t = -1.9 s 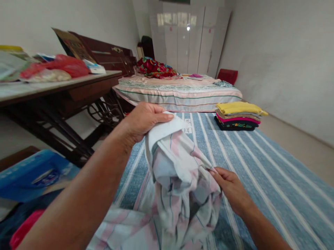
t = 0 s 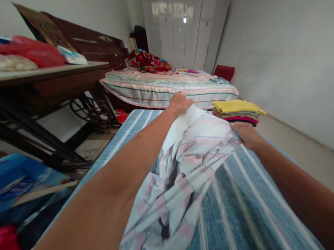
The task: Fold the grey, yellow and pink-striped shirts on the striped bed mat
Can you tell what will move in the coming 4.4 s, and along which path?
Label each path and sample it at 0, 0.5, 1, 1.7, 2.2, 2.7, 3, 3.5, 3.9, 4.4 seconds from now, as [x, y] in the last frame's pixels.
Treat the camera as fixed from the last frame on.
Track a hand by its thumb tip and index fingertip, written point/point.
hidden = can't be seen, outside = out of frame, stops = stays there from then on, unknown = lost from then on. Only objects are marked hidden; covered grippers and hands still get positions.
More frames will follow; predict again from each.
pink-striped long-sleeved shirt: [183, 167] [172, 184] [163, 170] [169, 171] [168, 172] [170, 170] [171, 165] [170, 156] [167, 162] [171, 168]
left hand: [192, 103]/[187, 102] [167, 169]/[157, 174] [151, 141]/[148, 142] [152, 144]/[148, 149] [151, 150]/[147, 155] [155, 147]/[152, 150] [151, 130]/[149, 132] [153, 119]/[152, 116] [137, 169]/[134, 176] [134, 211]/[132, 197]
right hand: [232, 125]/[231, 128] [206, 180]/[199, 176] [277, 154]/[275, 159] [210, 147]/[211, 151] [203, 147]/[205, 149] [195, 140]/[199, 145] [198, 131]/[201, 134] [191, 118]/[192, 117] [186, 203]/[180, 194] [180, 241]/[177, 229]

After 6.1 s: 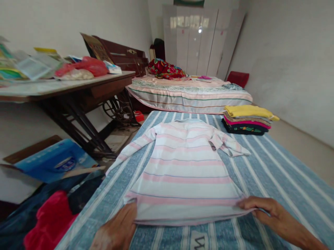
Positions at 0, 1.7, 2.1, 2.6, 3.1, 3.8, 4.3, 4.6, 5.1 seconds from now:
left hand: [131, 222]/[143, 213] [118, 217]/[127, 205] [117, 220]/[122, 213] [168, 243]/outside outside [179, 235]/[184, 234] [179, 230]/[183, 236] [179, 230]/[181, 236] [177, 225]/[179, 226]
right hand: [249, 209]/[241, 211] [258, 233]/[246, 231] [256, 244]/[243, 238] [206, 219]/[203, 219] [203, 200]/[201, 203] [204, 194]/[201, 195] [199, 236]/[199, 236] [202, 234]/[200, 234] [208, 224]/[198, 219]

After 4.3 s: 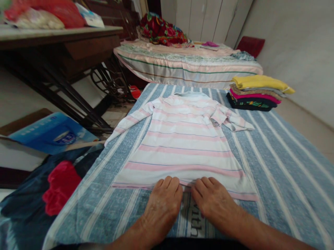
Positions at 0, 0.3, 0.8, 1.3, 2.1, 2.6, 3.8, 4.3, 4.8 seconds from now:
left hand: [177, 192]/[180, 197] [177, 192]/[179, 197] [175, 189]/[177, 189] [174, 190]/[177, 192] [174, 198]/[178, 199] [165, 194]/[174, 190] unknown
right hand: [195, 196]/[195, 197] [198, 195]/[196, 195] [204, 188]/[195, 184] [201, 189]/[195, 183] [206, 195]/[200, 196] [206, 194]/[203, 200] [202, 195]/[202, 203] [199, 194]/[200, 202] [196, 192]/[198, 199]

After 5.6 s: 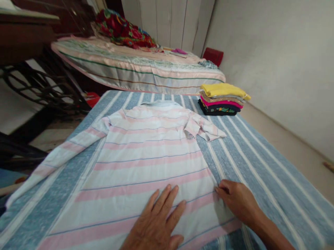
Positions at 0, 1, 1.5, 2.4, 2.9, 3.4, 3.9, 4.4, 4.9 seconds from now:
pink-striped long-sleeved shirt: [149, 167] [149, 162] [151, 162] [158, 166] [158, 167] [157, 167] [154, 167] [155, 170] [158, 166]
right hand: [220, 189]/[224, 199] [221, 192]/[222, 198] [197, 143]/[195, 147] [203, 146]/[206, 145] [218, 193]/[222, 194] [225, 197]/[223, 193] outside outside outside

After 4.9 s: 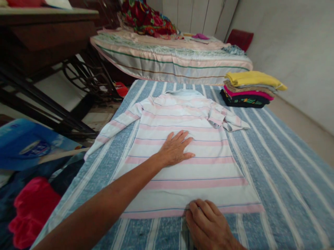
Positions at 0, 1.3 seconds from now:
left hand: [194, 155]/[192, 139] [194, 132]/[192, 124]
right hand: [196, 224]/[186, 213] [179, 235]/[173, 218]

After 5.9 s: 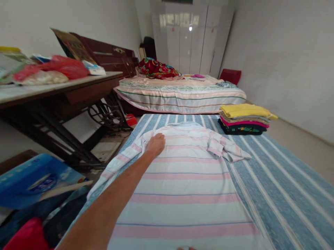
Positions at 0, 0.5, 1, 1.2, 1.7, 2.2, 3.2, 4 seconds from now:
pink-striped long-sleeved shirt: [184, 177] [182, 177] [180, 168] [181, 164] [178, 157] [179, 157] stops
left hand: [164, 140]/[163, 137] [169, 143]/[166, 138] [163, 146]/[161, 142] [175, 141]/[175, 138] [188, 139]/[186, 134] [190, 139]/[186, 134] [191, 140]/[188, 134] [191, 140]/[189, 134]

